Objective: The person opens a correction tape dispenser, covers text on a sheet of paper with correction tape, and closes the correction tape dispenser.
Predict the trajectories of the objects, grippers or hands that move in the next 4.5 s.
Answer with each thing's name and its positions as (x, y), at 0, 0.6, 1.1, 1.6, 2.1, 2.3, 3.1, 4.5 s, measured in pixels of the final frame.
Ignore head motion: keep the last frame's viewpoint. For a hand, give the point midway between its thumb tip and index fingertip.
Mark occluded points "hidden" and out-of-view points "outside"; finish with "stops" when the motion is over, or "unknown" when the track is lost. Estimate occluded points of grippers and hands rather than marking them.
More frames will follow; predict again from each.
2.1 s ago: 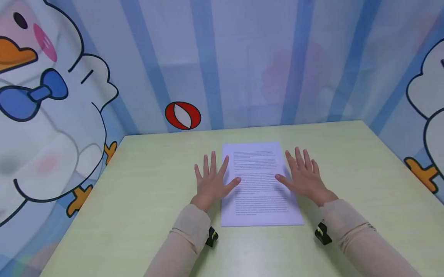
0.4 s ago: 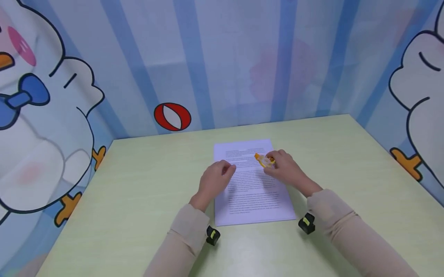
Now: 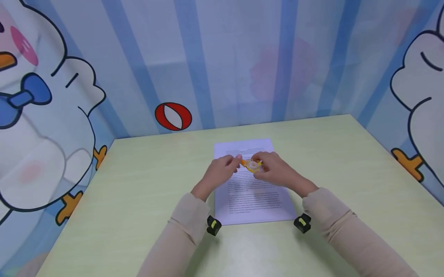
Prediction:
orange and clear correction tape dispenser: (253, 165) (252, 160) (254, 150) (253, 152) (264, 157) (267, 158) (265, 162) (262, 163)
left hand: (239, 162) (238, 157) (243, 157) (244, 157) (251, 180) (258, 182) (262, 183) (262, 183)
right hand: (251, 164) (248, 159) (247, 151) (248, 148) (260, 156) (263, 157) (260, 158) (258, 160)

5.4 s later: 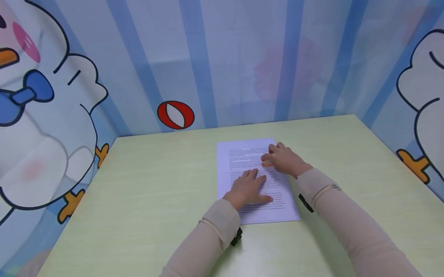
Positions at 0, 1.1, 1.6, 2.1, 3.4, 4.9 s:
orange and clear correction tape dispenser: (268, 162) (275, 162) (277, 162) (278, 162) (268, 161) hidden
right hand: (262, 159) (269, 159) (271, 159) (272, 159) (263, 155) unknown

